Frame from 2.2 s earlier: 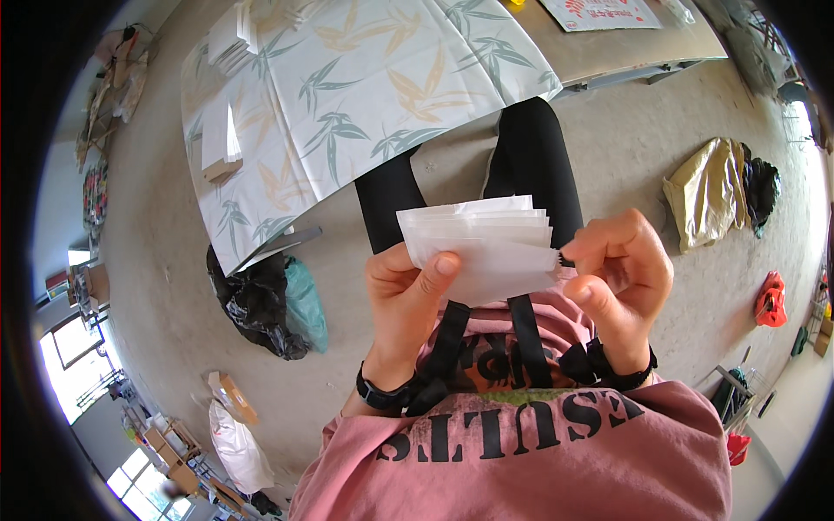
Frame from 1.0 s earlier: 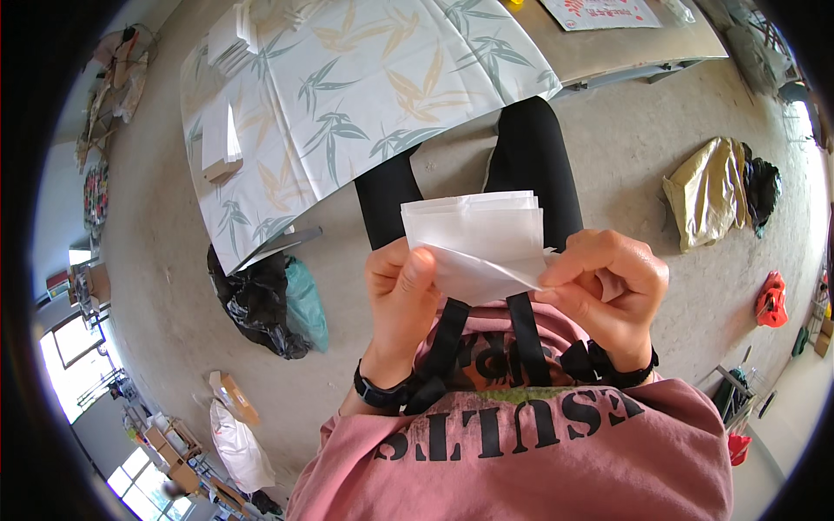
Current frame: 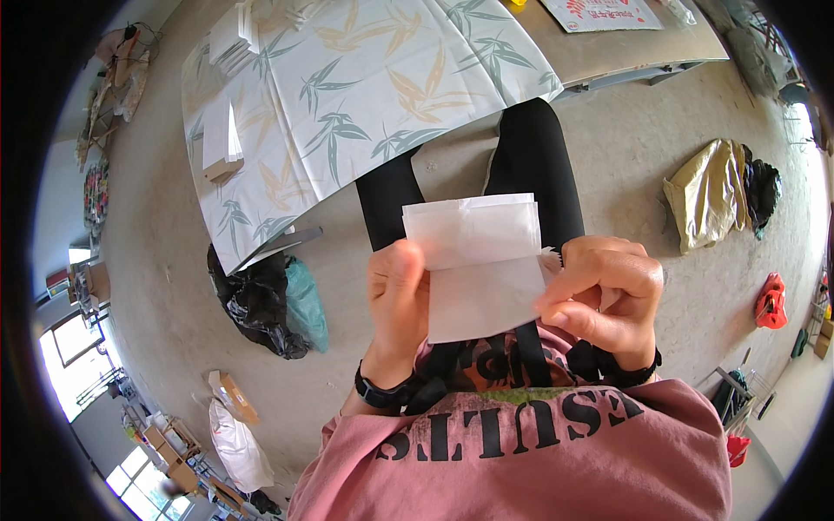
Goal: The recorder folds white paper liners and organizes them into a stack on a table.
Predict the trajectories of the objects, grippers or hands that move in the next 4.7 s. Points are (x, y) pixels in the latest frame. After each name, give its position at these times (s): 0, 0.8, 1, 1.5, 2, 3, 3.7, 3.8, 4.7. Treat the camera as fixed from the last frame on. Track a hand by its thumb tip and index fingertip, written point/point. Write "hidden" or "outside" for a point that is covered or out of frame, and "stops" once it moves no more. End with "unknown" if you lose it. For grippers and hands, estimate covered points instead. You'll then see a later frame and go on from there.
bundle of long white paper liners: (477, 258) (474, 249) (476, 238) (322, 150) (295, 84) (328, 76) (284, 73) stops
left hand: (409, 248)/(448, 241) (315, 270)/(429, 249) (323, 293)/(457, 266) (241, 161)/(246, 140) (302, 80)/(300, 69) (381, 60)/(361, 54) (294, 105)/(282, 127) (301, 106)/(286, 121) (293, 94)/(284, 92)
right hand: (541, 312)/(548, 291) (588, 263)/(577, 269) (607, 228)/(587, 249) unknown

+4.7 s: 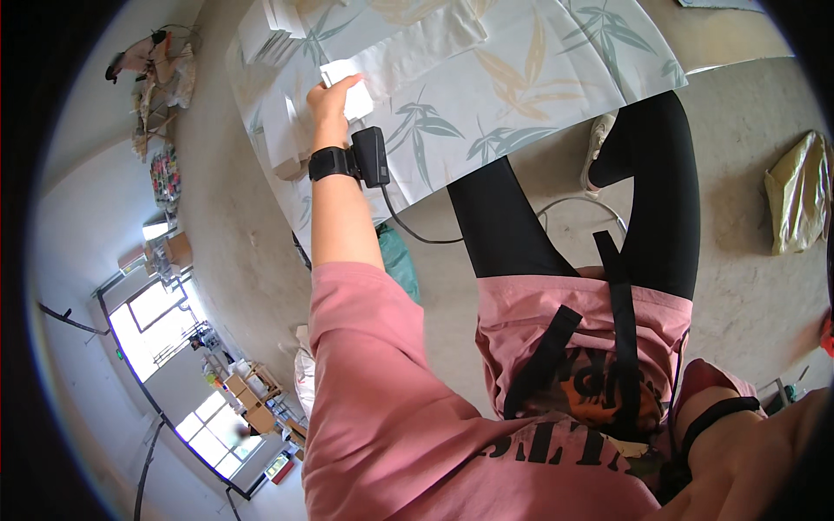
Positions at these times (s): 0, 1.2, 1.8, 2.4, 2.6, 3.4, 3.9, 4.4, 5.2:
long white paper liner: hidden hidden (369, 84) (453, 107) (438, 103) (431, 106) stops
long white paper liner: hidden hidden hidden hidden hidden (428, 87) (421, 98) (392, 62) (341, 73)
left hand: (358, 75)/(347, 73) (312, 99)/(297, 102) (363, 108)/(368, 96) (401, 141)/(397, 138) (383, 133)/(373, 132) (368, 135)/(361, 139) (356, 140)/(350, 145) (296, 61)/(299, 58) (323, 102)/(324, 106)

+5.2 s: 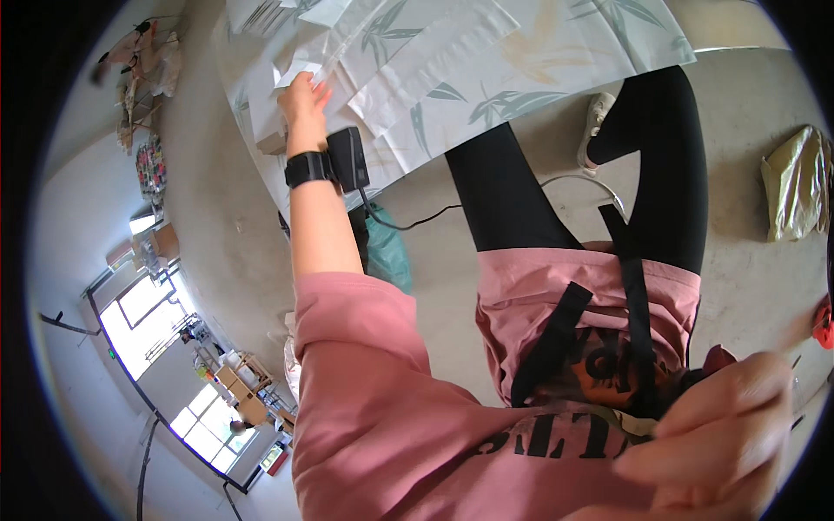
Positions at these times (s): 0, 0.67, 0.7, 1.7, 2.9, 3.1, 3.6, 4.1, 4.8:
long white paper liner: (433, 63) (433, 63) (433, 63) (421, 67) (511, 53) (511, 53) (517, 52) (523, 49) (535, 47)
left hand: (313, 71)/(313, 77) (492, 74)/(492, 48) (490, 71)/(489, 45) (474, 53)/(477, 41) (518, 74)/(518, 55) (516, 63)/(511, 53) (508, 63)/(506, 53) (515, 70)/(514, 53) (526, 52)/(524, 26)

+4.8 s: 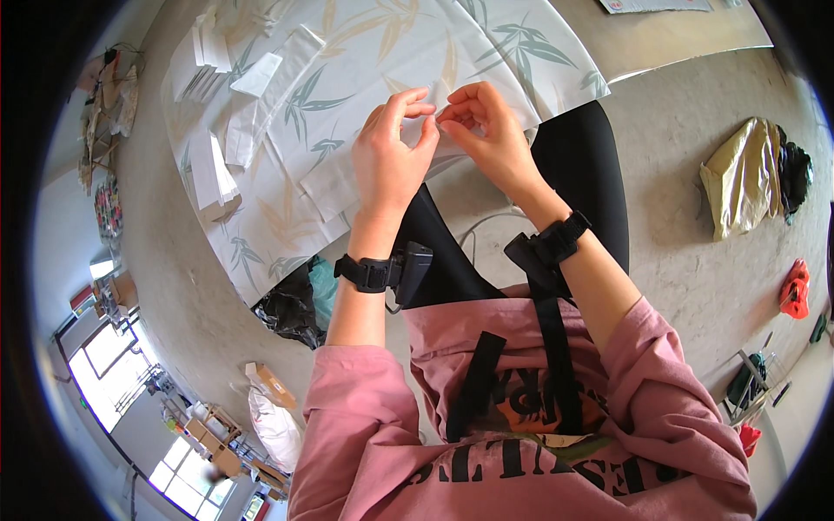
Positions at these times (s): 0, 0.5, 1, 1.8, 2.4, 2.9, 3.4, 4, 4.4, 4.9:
long white paper liner: (424, 128) (429, 121) (430, 121) (382, 119) (422, 114) (430, 113) (426, 111) (409, 127) (410, 130) (403, 134)
left hand: (430, 119)/(425, 94) (425, 119)/(419, 94) (424, 119)/(416, 95) (397, 140)/(374, 125) (390, 187)/(360, 161) (367, 176)/(342, 161) (364, 168)/(343, 164) (334, 179)/(319, 176) (342, 189)/(326, 184) (338, 188)/(317, 177)
right hand: (447, 124)/(456, 105) (448, 123)/(462, 100) (454, 122)/(467, 99) (382, 174)/(395, 134) (512, 54)/(495, 52) (511, 56)/(495, 56) (506, 63)/(490, 54) (493, 86)/(503, 81) (500, 83)/(504, 76) (500, 93)/(503, 86)

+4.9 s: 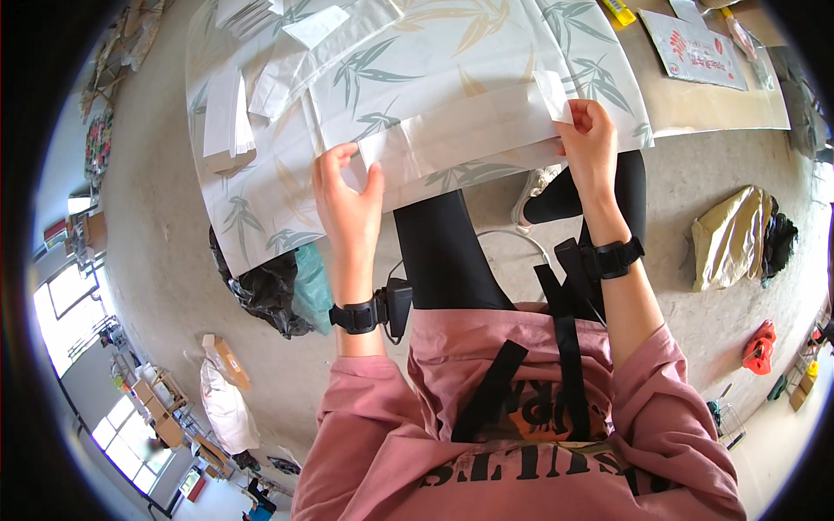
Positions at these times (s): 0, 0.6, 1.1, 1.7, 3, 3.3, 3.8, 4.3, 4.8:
long white paper liner: (464, 130) (479, 129) (479, 129) (479, 129) (438, 143) (452, 136) (463, 134) (505, 116) (487, 126)
left hand: (375, 167)/(355, 150) (402, 182)/(401, 152) (388, 194)/(377, 158) (416, 175)/(409, 163) (341, 175)/(302, 169) (335, 177)/(301, 170) (344, 164)/(304, 153) (456, 139)/(413, 100) (416, 152)/(385, 120)
right hand: (561, 118)/(562, 112) (554, 137)/(574, 121) (418, 113)/(426, 74) (415, 115)/(426, 74) (467, 114)/(481, 71) (549, 151)/(553, 111) (548, 155)/(552, 119) (455, 135)/(460, 130) (489, 133)/(495, 113)

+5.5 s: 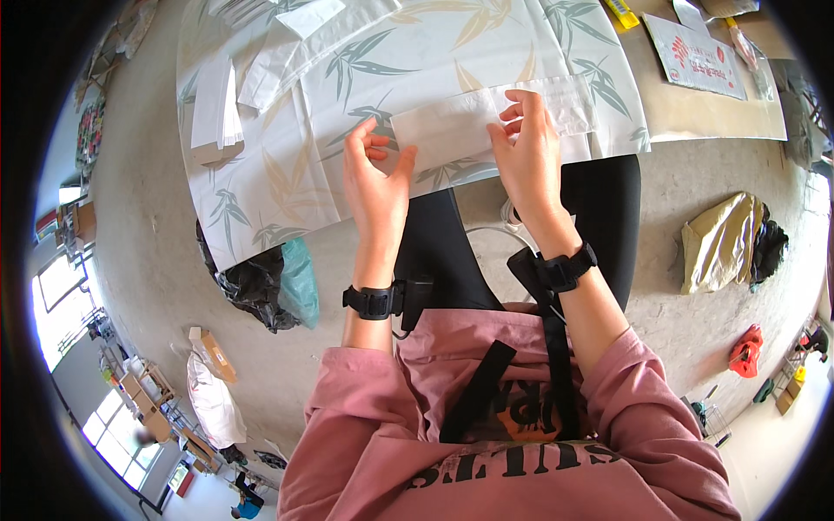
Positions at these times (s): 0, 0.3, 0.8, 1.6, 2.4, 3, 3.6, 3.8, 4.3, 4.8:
long white paper liner: (480, 120) (479, 119) (475, 123) (498, 121) stops
small folded white paper liner: (310, 17) (310, 17) (310, 17) (310, 17) (310, 17) (310, 17) (310, 17) (313, 13) (460, 235) (545, 324)
left hand: (411, 150)/(377, 123) (411, 151)/(377, 124) (412, 151)/(378, 123) (470, 159)/(424, 112) (458, 164)/(398, 119) (450, 159)/(387, 121) (296, 35)/(293, 28) (290, 26)/(291, 21) (405, 291)/(397, 241) (544, 364)/(519, 312)
right hand: (500, 128)/(512, 101) (501, 130)/(514, 100) (488, 126)/(499, 91) (484, 94)/(468, 83) (492, 92)/(470, 83) (496, 89)/(469, 82) (569, 225)/(543, 207) (536, 253)/(518, 238) (481, 298)/(485, 261) (570, 312)/(577, 300)

